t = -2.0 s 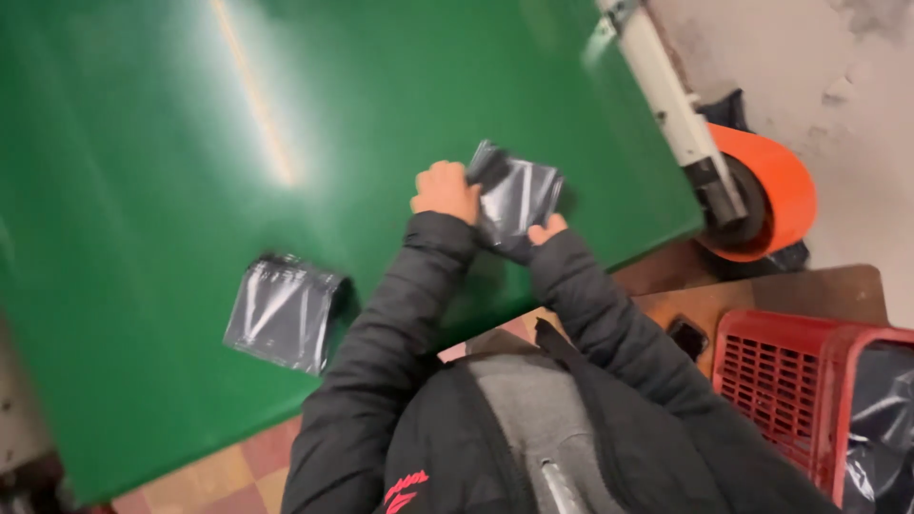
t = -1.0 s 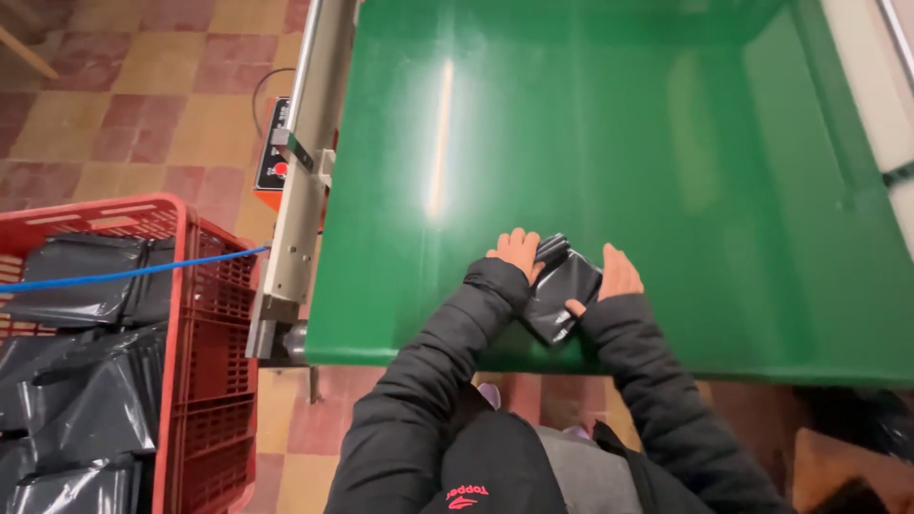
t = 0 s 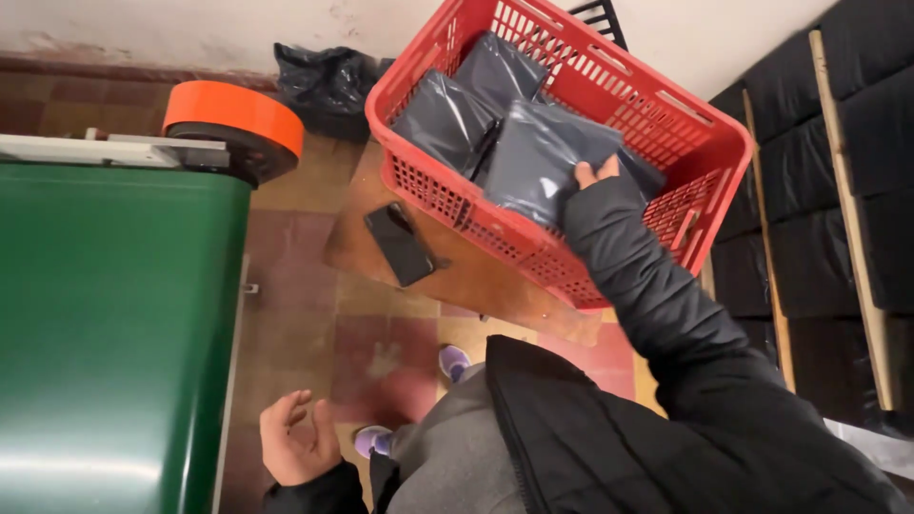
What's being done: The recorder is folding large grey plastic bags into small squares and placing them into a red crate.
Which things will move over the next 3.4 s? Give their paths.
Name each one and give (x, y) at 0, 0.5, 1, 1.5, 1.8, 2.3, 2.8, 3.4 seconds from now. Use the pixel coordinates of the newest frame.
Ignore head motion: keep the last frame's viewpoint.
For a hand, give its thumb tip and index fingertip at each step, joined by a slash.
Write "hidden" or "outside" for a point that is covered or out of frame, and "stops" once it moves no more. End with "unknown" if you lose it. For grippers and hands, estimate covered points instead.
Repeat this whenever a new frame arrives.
grey plastic bag: (543, 160) (538, 195) hidden hidden hidden hidden hidden hidden
left hand: (322, 399)/(297, 391) (340, 417)/(317, 405) outside outside outside outside outside outside
right hand: (570, 170)/(587, 155) (595, 194)/(600, 191) (275, 486)/(233, 481) outside outside outside outside outside

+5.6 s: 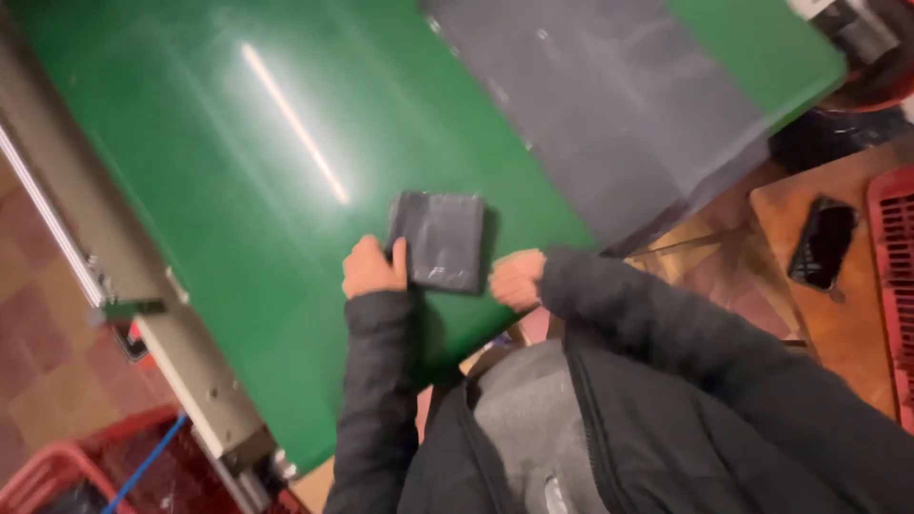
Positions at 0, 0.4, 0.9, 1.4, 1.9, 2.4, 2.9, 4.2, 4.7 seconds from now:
grey plastic bag: (440, 241) (363, 268) (363, 268) (363, 268) (363, 268) (363, 268) (363, 268) (363, 268) (431, 132)
grey plastic bag: (607, 100) (560, 122) (529, 127) (508, 119) (495, 100) (497, 111) (512, 114) (607, 109) (495, 150)
left hand: (408, 240)/(387, 248) (595, 282)/(618, 256) (555, 241)/(563, 221) (402, 88)/(393, 85) (462, 67)/(443, 55) (371, 121)/(421, 107) (483, 181)/(479, 183) (556, 128)/(535, 111) (440, 162)/(423, 153)
right hand: (518, 267)/(517, 273) (665, 241)/(647, 234) (725, 169)/(715, 138) (520, 8)/outside outside (576, 84)/(563, 73) (530, 168)/(512, 147) (635, 140)/(631, 132) (516, 154)/(507, 123)

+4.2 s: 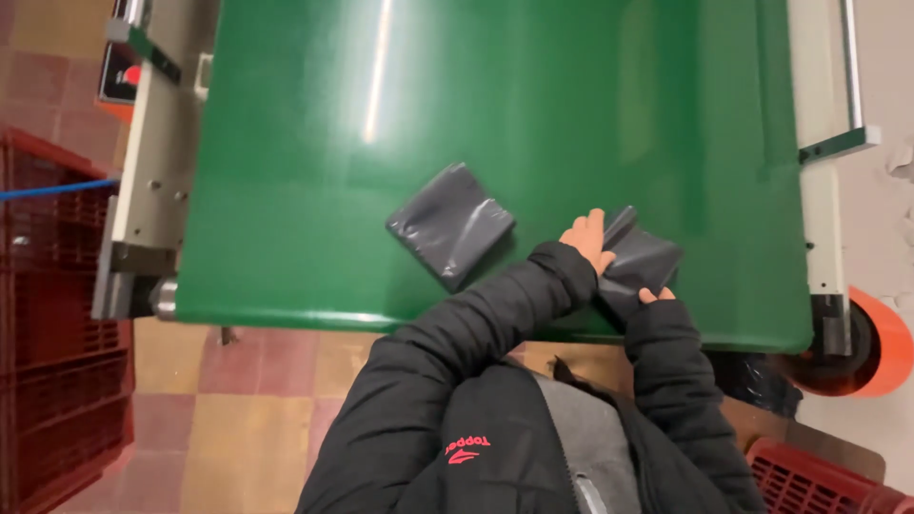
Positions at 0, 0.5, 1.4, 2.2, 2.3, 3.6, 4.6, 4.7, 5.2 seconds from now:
grey plastic bag: (451, 224) (500, 179) (504, 268) outside outside hidden hidden hidden hidden
grey plastic bag: (638, 264) (543, 232) (548, 293) outside outside hidden hidden hidden hidden
grey plastic bag: hidden hidden hidden hidden hidden (421, 208) (468, 231) (465, 221) (469, 212)
left hand: (612, 257)/(604, 231) (523, 220)/(511, 201) (543, 297)/(547, 278) (730, 507)/(750, 494) (725, 510)/(743, 494) (438, 341)/(423, 284) (394, 153)/(387, 144) (393, 136)/(383, 128) (417, 143)/(399, 111)
right hand: (645, 303)/(643, 295) (568, 253)/(578, 224) (547, 301)/(568, 261) outside outside (474, 356)/(463, 323) (552, 195)/(558, 183) (543, 174)/(548, 161) (509, 160)/(524, 137)

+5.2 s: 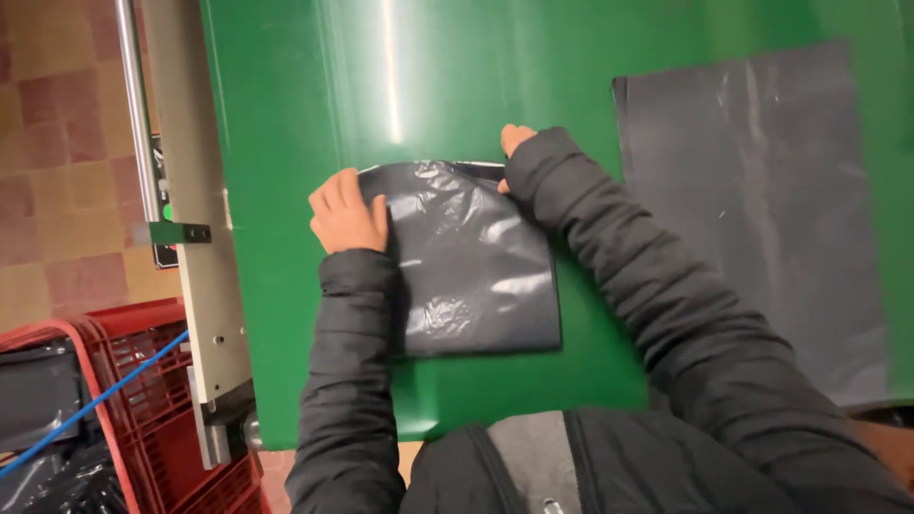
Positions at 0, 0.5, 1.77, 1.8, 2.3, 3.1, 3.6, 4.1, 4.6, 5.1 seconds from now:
grey plastic bag: (464, 260) (439, 288) (521, 324) (518, 327) (488, 292) stops
grey plastic bag: (764, 221) (764, 221) (764, 221) (764, 221) (725, 218) (663, 185) (674, 192) (673, 196) (704, 194) (698, 257)
left hand: (390, 200)/(359, 176) (318, 229)/(394, 222) (481, 309)/(459, 308) (482, 313)/(459, 308) (652, 430)/(728, 406) (619, 131)/(607, 122) (625, 123)/(602, 103) (559, 149)/(601, 150) (648, 253)/(658, 240) (709, 232)/(701, 257)
right hand: (498, 185)/(512, 150) (528, 286)/(516, 279) (537, 372)/(544, 358) (540, 376)/(547, 361) (713, 385)/(708, 367) (794, 98)/(803, 74) (728, 104)/(739, 75) (824, 200)/(834, 189) (786, 251)/(785, 236) (705, 324)/(690, 308)

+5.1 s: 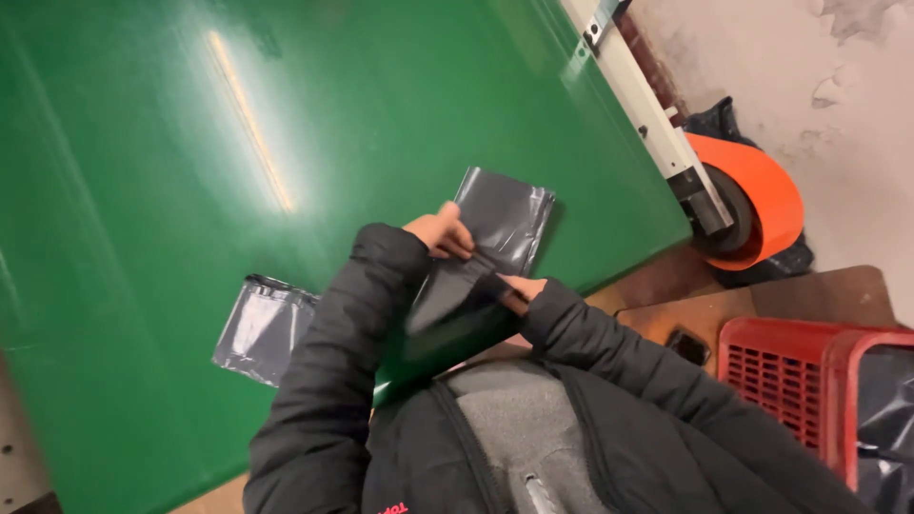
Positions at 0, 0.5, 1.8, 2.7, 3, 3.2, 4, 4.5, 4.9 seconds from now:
grey plastic bag: (264, 330) (264, 330) (317, 271) hidden hidden hidden hidden hidden hidden
grey plastic bag: (486, 246) (515, 228) (351, 303) outside outside (913, 483) hidden hidden hidden
grey plastic bag: hidden hidden hidden hidden hidden hidden (137, 243) (218, 342) (263, 348)
left hand: (458, 218)/(469, 242) (480, 222)/(458, 216) (320, 286)/(293, 279) (638, 400)/(661, 381) (581, 404)/(595, 383) (562, 409)/(572, 388) (477, 460)/(475, 436) (322, 461)/(275, 417) (309, 461)/(309, 446)
right hand: (503, 301)/(485, 289) (540, 252)/(533, 241) (365, 314)/(382, 248) outside outside outside (591, 423)/(611, 397) (386, 445)/(356, 398) (423, 410)/(392, 404)

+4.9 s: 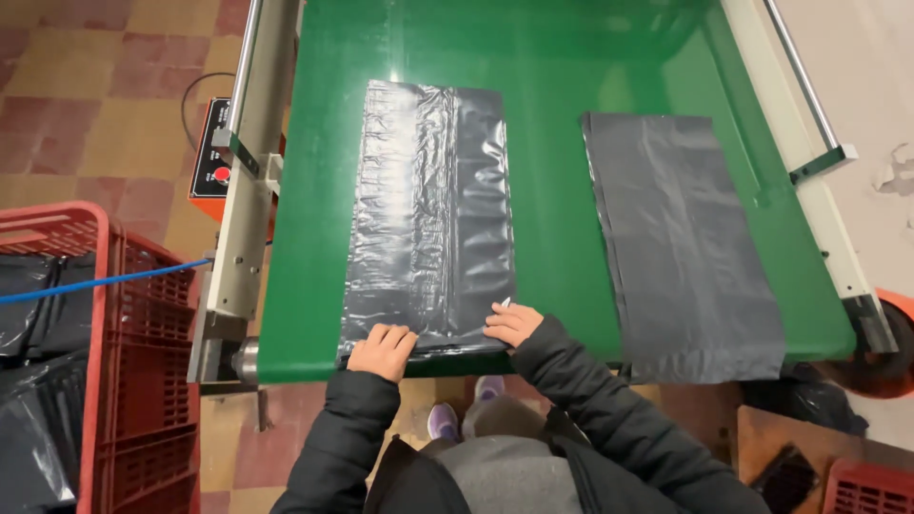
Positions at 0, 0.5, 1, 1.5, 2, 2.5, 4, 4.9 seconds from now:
grey plastic bag: (431, 217) (475, 210) (461, 202) (459, 183) (462, 194) (486, 215) (475, 248) (475, 248)
grey plastic bag: (678, 240) (678, 240) (678, 240) (678, 240) (678, 240) (678, 240) (631, 234) (582, 240)
left hand: (403, 350)/(411, 335) (398, 259)/(395, 250) (388, 159)/(373, 155) (440, 165)/(430, 154) (346, 180)/(399, 185) (423, 271)/(425, 257) (617, 338)/(635, 331) (530, 175)/(515, 171)
right hand: (508, 350)/(487, 331) (559, 264)/(558, 251) (506, 153)/(509, 140) (488, 150)/(498, 135) (521, 225)/(511, 217) (512, 281)/(503, 253) (695, 357)/(689, 345) (627, 169)/(633, 143)

